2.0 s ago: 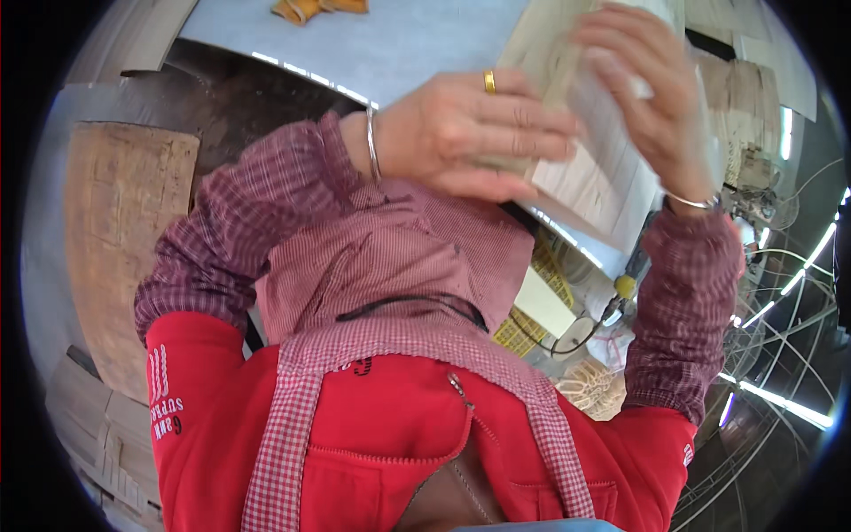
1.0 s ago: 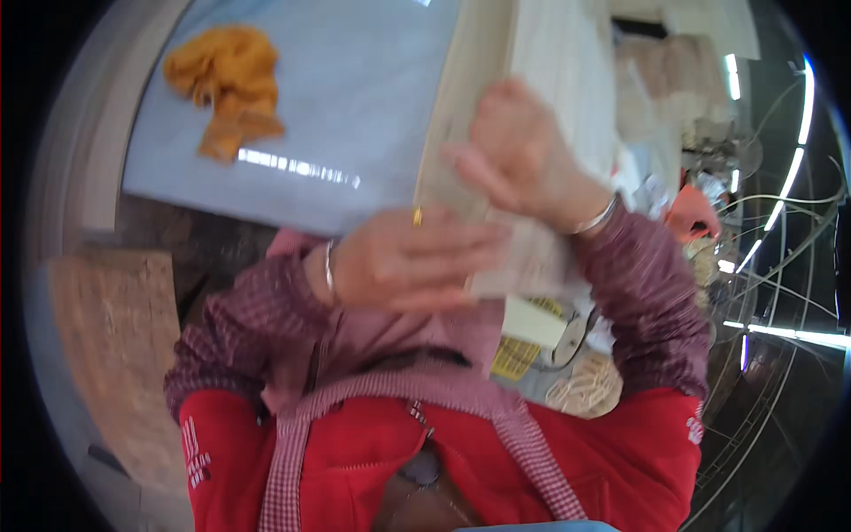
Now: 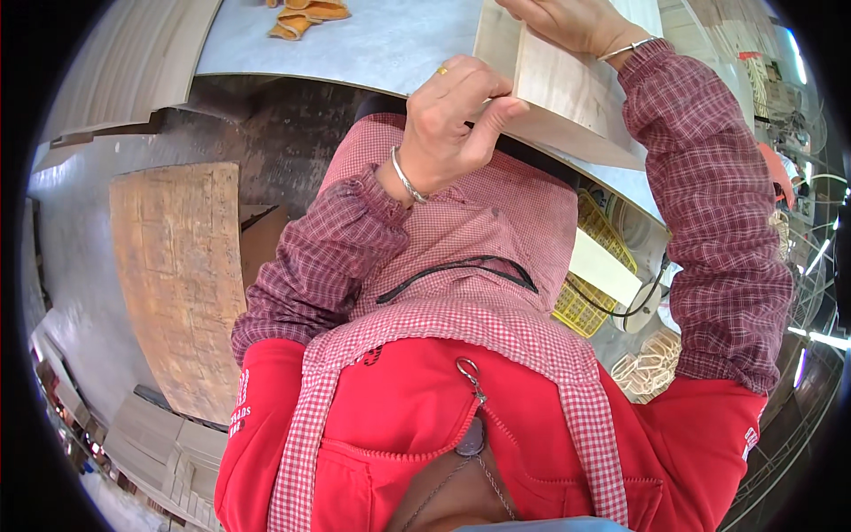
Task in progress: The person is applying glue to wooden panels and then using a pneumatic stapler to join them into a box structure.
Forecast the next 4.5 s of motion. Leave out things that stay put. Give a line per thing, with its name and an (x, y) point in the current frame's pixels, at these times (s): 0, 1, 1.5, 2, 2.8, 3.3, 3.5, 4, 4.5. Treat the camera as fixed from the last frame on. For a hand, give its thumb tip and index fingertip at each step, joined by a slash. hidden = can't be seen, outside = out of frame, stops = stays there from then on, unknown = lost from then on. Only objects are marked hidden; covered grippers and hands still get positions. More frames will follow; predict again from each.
long wooden box assembly: (565, 73) (591, 59) (590, 57) (587, 44) (580, 13) (591, 19) (586, 16) (581, 32) (603, 38)
yellow pneumatic stapler: hidden (698, 170) (686, 178) (720, 215) (706, 179) (709, 186) (705, 190) (733, 230) (707, 244)
left hand: (524, 108)/(508, 100) (524, 46)/(521, 47) (509, 43)/(505, 38) (527, 46)/(522, 35) (558, 59)/(546, 34) (568, 60)/(553, 35) (566, 58)/(552, 35) (555, 106)/(555, 52) (465, 66)/(507, 50)
right hand: outside/(525, 7) (708, 70)/(715, 54) (677, 196)/(694, 187) (712, 238)/(712, 228) (686, 256)/(678, 222) (682, 248)/(678, 227) (682, 245)/(680, 220) (728, 253)/(724, 252) (703, 259)/(700, 255)

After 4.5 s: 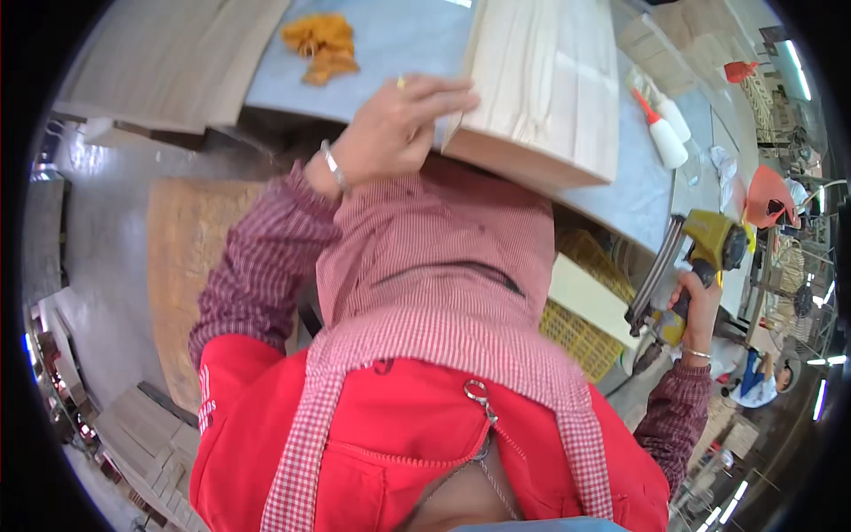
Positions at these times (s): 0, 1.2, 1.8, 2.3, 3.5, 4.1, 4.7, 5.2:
long wooden box assembly: (543, 80) (675, 35) hidden hidden hidden hidden hidden hidden
yellow pneumatic stapler: (694, 266) (677, 204) (682, 213) stops
left hand: (438, 116)/(467, 101) (452, 58)/(458, 75) (153, 165)/(183, 158) (72, 392)/(54, 378) (54, 270)/(59, 253) (70, 218)/(71, 209) (94, 131)/(94, 130) unknown
right hand: (685, 277)/(683, 275) (664, 214)/(691, 209) (602, 82)/(587, 44) unknown

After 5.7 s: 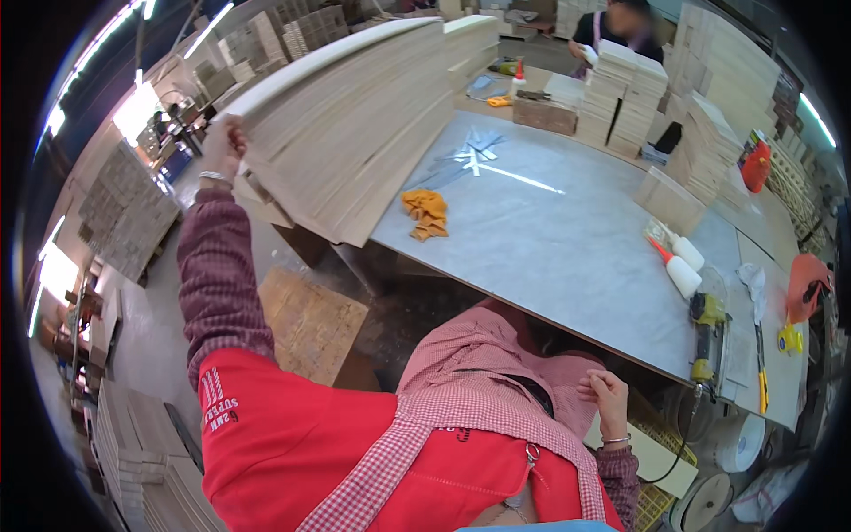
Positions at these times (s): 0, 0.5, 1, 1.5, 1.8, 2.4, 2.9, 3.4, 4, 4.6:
long wooden panel: (326, 56) (366, 89) (511, 187) (537, 192) (543, 190) (546, 176) stops
small wooden end panel: (668, 202) (668, 202) (668, 202) (668, 202) (668, 202) (668, 202) (672, 208) (659, 207) (584, 312) (585, 239)
left hand: (237, 109)/(240, 118) (341, 135)/(346, 130) (491, 281)/(486, 255) (530, 279)/(534, 276) (540, 311)/(548, 325) (610, 216)/(609, 210) (641, 207)/(638, 196) (611, 196)/(608, 192) (544, 296)/(538, 301) (533, 244)/(543, 230)
right hand: (595, 376)/(588, 372) (557, 299)/(550, 293) (535, 247)/(538, 231) (560, 254)/(561, 241) (566, 260)/(565, 250) (687, 242)/(690, 241) (686, 225)/(689, 225) (688, 238)/(694, 235) (629, 333)/(630, 330) (630, 301)/(638, 283)

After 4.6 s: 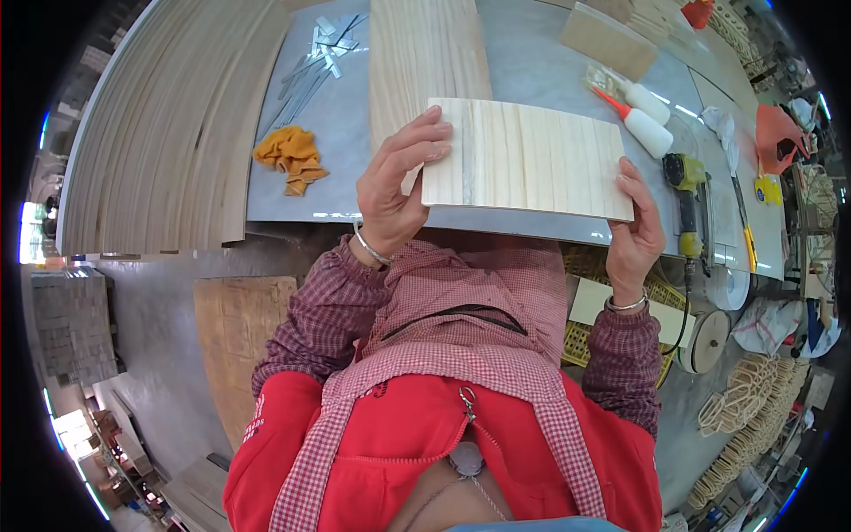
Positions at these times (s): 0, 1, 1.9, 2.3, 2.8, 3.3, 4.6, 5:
long wooden panel: (425, 53) (437, 110) (455, 111) (455, 125) (455, 129) (460, 130) (462, 119) (465, 117)
small wooden end panel: (528, 157) (585, 216) (474, 196) (468, 198) (469, 200) (472, 200) (491, 197) (494, 198)
left hand: (441, 168)/(450, 150) (384, 147)/(375, 135) (373, 101)/(377, 102) (383, 113)/(386, 111) (384, 118)/(387, 115) (403, 197)/(387, 150) (408, 195)/(401, 167) (404, 196)/(397, 168)
right hand: (605, 207)/(613, 185) (644, 236)/(640, 227) (540, 185)/(535, 172) (533, 185)/(529, 175) (534, 189)/(531, 175) (548, 184)/(548, 161) (557, 190)/(562, 173) (558, 188)/(560, 180)

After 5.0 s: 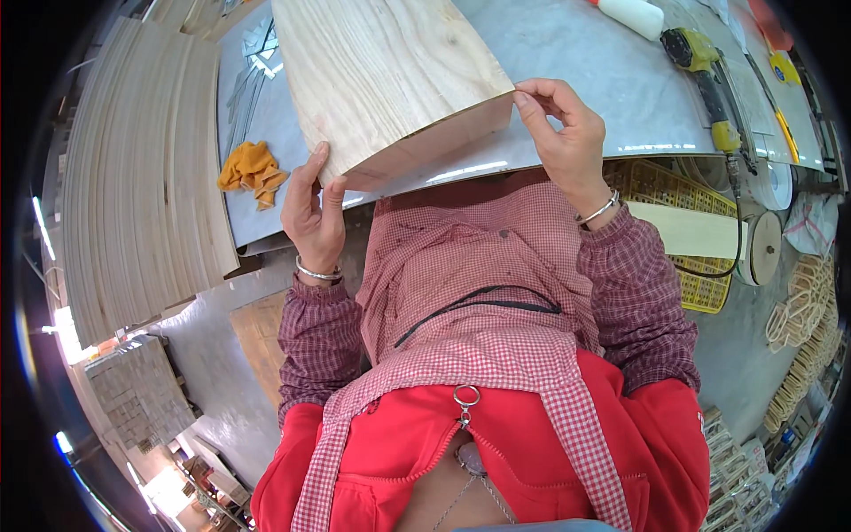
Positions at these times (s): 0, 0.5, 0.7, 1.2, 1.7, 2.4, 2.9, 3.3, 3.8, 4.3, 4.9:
yellow pneumatic stapler: (706, 82) (706, 82) (706, 82) (706, 82) (706, 82) (706, 82) (706, 82) (706, 82) (669, 84) (690, 88) (509, 154)
long wooden panel: (386, 66) (380, 70) (382, 72) (380, 72) (370, 58) (365, 39) (362, 47) (357, 68) (329, 115) (322, 110) (326, 109)
small wooden end panel: (425, 144) (423, 146) (421, 146) (444, 136) (448, 134) (446, 130) (442, 132) (437, 149) (402, 162) (410, 159) (416, 154)
left hand: (343, 178)/(325, 152) (342, 177)/(323, 152) (342, 176)/(324, 151) (389, 154)/(386, 123) (418, 130)/(429, 103) (413, 129)/(422, 103) (408, 133)/(418, 106) unknown
right hand: (518, 103)/(519, 92) (517, 104)/(516, 91) (515, 101)/(510, 81) (508, 101)/(489, 83) (499, 104)/(479, 85) (501, 100)/(489, 78) (495, 100)/(475, 84) (484, 114)/(463, 100) (671, 113)/(686, 91) (682, 107)/(691, 106) (508, 186)/(532, 196)

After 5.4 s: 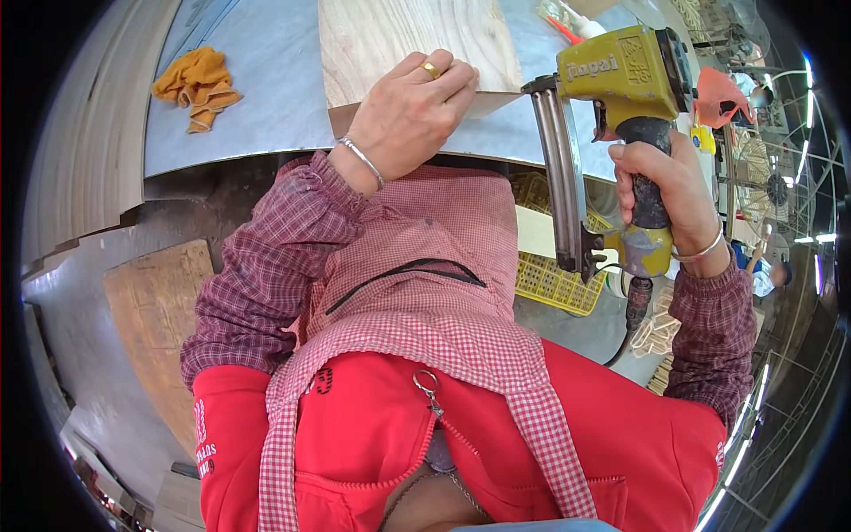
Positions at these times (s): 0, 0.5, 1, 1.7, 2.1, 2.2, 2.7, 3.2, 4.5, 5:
yellow pneumatic stapler: (622, 133) (620, 128) (588, 122) (578, 116) (580, 118) (583, 117) (581, 115) (583, 116) (554, 106) (558, 109)
small wooden end panel: (481, 105) (483, 107) (344, 121) (442, 103) (417, 108) (419, 104) (416, 103) (420, 102) (431, 106) (420, 112)
left hand: (446, 92)/(472, 75) (450, 91)/(474, 75) (456, 87)/(463, 78) (404, 87)/(413, 67) (374, 99)/(366, 72) (374, 97)/(367, 71) (380, 95)/(371, 70) (390, 94)/(377, 67) (414, 101)/(407, 73) (375, 102)/(372, 74)
right hand: (621, 149)/(616, 159) (612, 149)/(614, 169) (587, 145)/(580, 157) (576, 148)/(571, 157) (579, 149)/(583, 157) (579, 147)/(587, 157) (583, 146)/(589, 154) (587, 147)/(590, 155) (567, 152)/(558, 147) (565, 150)/(566, 155)

